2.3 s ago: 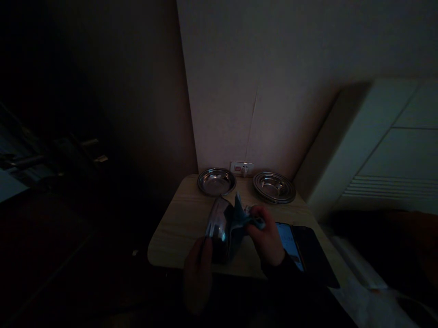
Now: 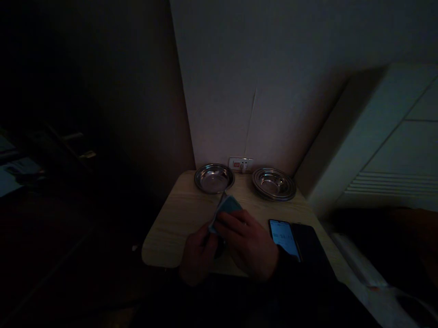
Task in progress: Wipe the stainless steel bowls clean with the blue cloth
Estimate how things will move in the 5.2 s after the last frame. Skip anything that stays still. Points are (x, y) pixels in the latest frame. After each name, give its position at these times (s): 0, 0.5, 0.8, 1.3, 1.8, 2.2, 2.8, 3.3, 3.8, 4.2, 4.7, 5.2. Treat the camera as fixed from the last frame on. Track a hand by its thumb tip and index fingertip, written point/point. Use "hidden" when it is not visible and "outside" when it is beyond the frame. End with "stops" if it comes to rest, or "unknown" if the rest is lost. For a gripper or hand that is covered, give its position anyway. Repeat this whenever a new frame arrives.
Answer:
stainless steel bowl: (220, 239) (215, 240) (219, 224) (220, 223) (220, 223) (216, 232) (217, 228) (215, 233) (216, 230) (219, 229) (217, 225) (215, 233)
blue cloth: (227, 210) (226, 209) (228, 205) (229, 208) (235, 230) (224, 210) (227, 207) (228, 212) (227, 218) (230, 216) (228, 222) (227, 230)
left hand: (218, 227)/(224, 224) (215, 225)/(221, 220) (216, 226)/(221, 221) (214, 227)/(219, 222) (212, 229)/(218, 226) (212, 231)/(217, 228) (213, 233)/(219, 231) (213, 232)/(219, 230) (213, 233)/(219, 232) (212, 235)/(218, 232) (212, 238)/(218, 234) (210, 242)/(217, 241)
right hand: (227, 226)/(214, 216) (222, 225)/(211, 216) (223, 221)/(214, 213) (221, 222)/(214, 211) (222, 216)/(215, 207) (219, 218)/(213, 210) (222, 215)/(215, 207) (221, 221)/(215, 211) (220, 227)/(215, 218) (225, 227)/(218, 218) (225, 229)/(217, 221) (233, 218)/(220, 210)

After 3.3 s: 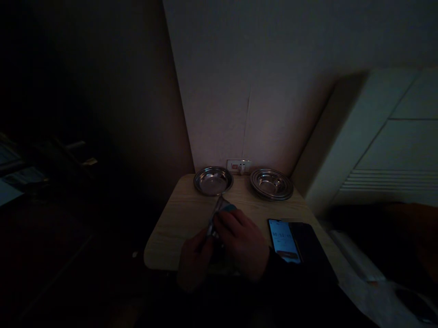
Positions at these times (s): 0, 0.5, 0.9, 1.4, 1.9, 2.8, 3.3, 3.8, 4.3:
blue cloth: (227, 212) (226, 218) (228, 216) (227, 222) (226, 229) (236, 235) (233, 233) (234, 237) (233, 239)
left hand: (214, 232)/(219, 230) (213, 233)/(219, 232) (212, 235)/(219, 231) (212, 237)/(218, 234) (211, 241)/(217, 241) stops
right hand: (220, 221)/(214, 211) (220, 227)/(214, 218) (224, 226)/(217, 217) (225, 228)/(217, 221) (231, 217)/(219, 210) (232, 215)/(219, 210) (230, 221)/(217, 217) (234, 223)/(219, 216) (234, 221)/(221, 216)

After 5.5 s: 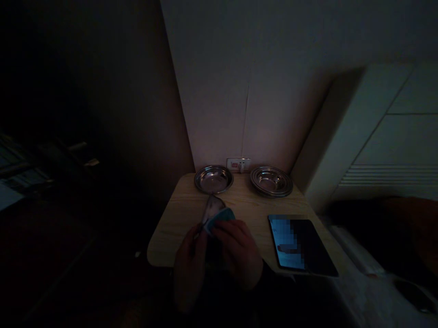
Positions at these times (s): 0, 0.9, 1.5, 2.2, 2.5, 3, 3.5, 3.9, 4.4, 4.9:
stainless steel bowl: (212, 220) (207, 226) (209, 224) (205, 226) (205, 226) (219, 227) (214, 233) (211, 227) (211, 215) (210, 217)
blue cloth: (221, 220) (220, 221) (222, 215) (219, 225) (219, 225) (233, 224) (220, 213) (217, 204) (218, 214) (216, 215)
left hand: (202, 232)/(205, 228) (195, 237)/(199, 234) (196, 239)/(200, 235) (194, 239)/(198, 236) (196, 239)/(201, 237) (207, 239)/(211, 238) (209, 238)/(214, 233) (205, 237)/(209, 230) (203, 238)/(208, 232) (203, 236)/(207, 233)
right hand: (224, 240)/(212, 228) (223, 221)/(210, 214) (223, 227)/(211, 220) (223, 226)/(211, 219) (221, 225)/(209, 219) (237, 215)/(227, 209) (216, 235)/(206, 224) (210, 231)/(202, 223) (205, 232)/(198, 226) (205, 226)/(199, 218)

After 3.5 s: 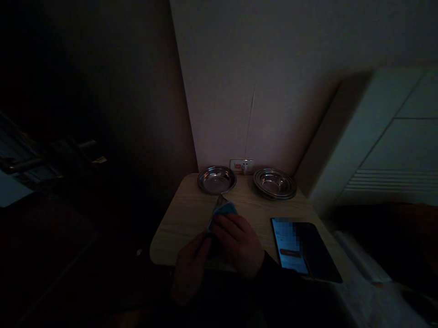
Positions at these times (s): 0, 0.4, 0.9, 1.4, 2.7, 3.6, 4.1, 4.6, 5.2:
stainless steel bowl: (216, 233) (214, 227) (214, 216) (213, 218) (205, 233) (212, 226) (213, 233) (207, 228) (204, 227)
blue cloth: (223, 213) (220, 205) (222, 215) (219, 215) (211, 207) (221, 206) (220, 217) (216, 210) (217, 223)
left hand: (211, 239)/(217, 233) (207, 237)/(212, 231) (205, 238)/(210, 232) (206, 236)/(210, 234) (200, 237)/(204, 236) (204, 239)/(208, 234) (204, 242)/(209, 238) (199, 237)/(204, 233) (196, 239)/(202, 235)
right hand: (219, 236)/(209, 224) (213, 231)/(205, 223) (209, 232)/(201, 225) (208, 226)/(202, 218) (211, 218)/(198, 216) (221, 224)/(207, 221) (223, 223)/(209, 218) (220, 221)/(205, 217) (220, 221)/(204, 215)

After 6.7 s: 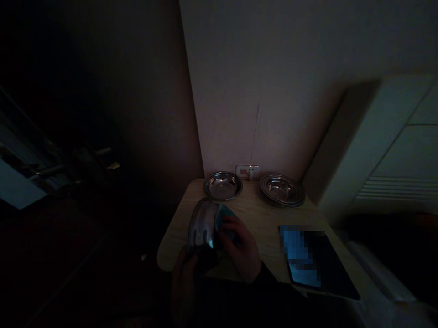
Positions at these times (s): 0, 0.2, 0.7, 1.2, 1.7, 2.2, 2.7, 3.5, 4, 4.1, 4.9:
stainless steel bowl: (205, 231) (202, 232) (205, 231) (213, 225) (216, 222) (218, 226) (221, 230) (226, 233) (224, 237) (220, 243) (221, 234)
blue cloth: (226, 221) (227, 227) (233, 231) (226, 216) (230, 217) (231, 213) (233, 213) (230, 207) (229, 208) (230, 215) (246, 222)
left hand: (196, 255)/(200, 248) (193, 254)/(196, 242) (199, 237)/(199, 231) (210, 232)/(213, 227) (208, 232)/(211, 227) (215, 239)/(217, 232) (220, 244)/(222, 239) (222, 250)/(225, 245) (220, 247)/(225, 242) (220, 248)/(225, 243) (212, 251)/(213, 245)
right hand: (222, 234)/(220, 228) (222, 237)/(221, 222) (235, 234)/(232, 227) (224, 232)/(217, 227) (226, 231)/(220, 226) (230, 227)/(222, 223) (233, 226)/(223, 223) (229, 224)/(219, 221) (223, 236)/(215, 230) (223, 234)/(215, 229) (247, 210)/(242, 207)

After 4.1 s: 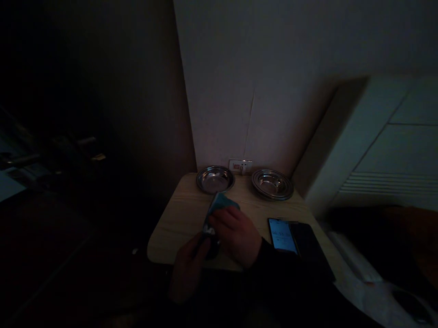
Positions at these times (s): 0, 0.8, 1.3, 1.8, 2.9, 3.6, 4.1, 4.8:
stainless steel bowl: (211, 232) (213, 224) (212, 221) (205, 221) (213, 228) (212, 234) (209, 237) (215, 222)
blue cloth: (222, 205) (237, 212) (231, 212) (226, 217) (226, 202) (226, 202) (227, 202) (221, 195)
left hand: (211, 236)/(216, 232) (203, 239)/(205, 234) (195, 239)/(195, 234) (193, 233)/(194, 230) (207, 228)/(211, 226) (209, 226)/(214, 224) (208, 228)/(213, 224) (209, 224)/(214, 222)
right hand: (215, 223)/(207, 218) (239, 200)/(234, 198) (228, 226)/(223, 219) (223, 239)/(216, 230) (213, 223)/(207, 217) (214, 221)/(207, 215) (211, 221)/(205, 216) (213, 218)/(208, 212)

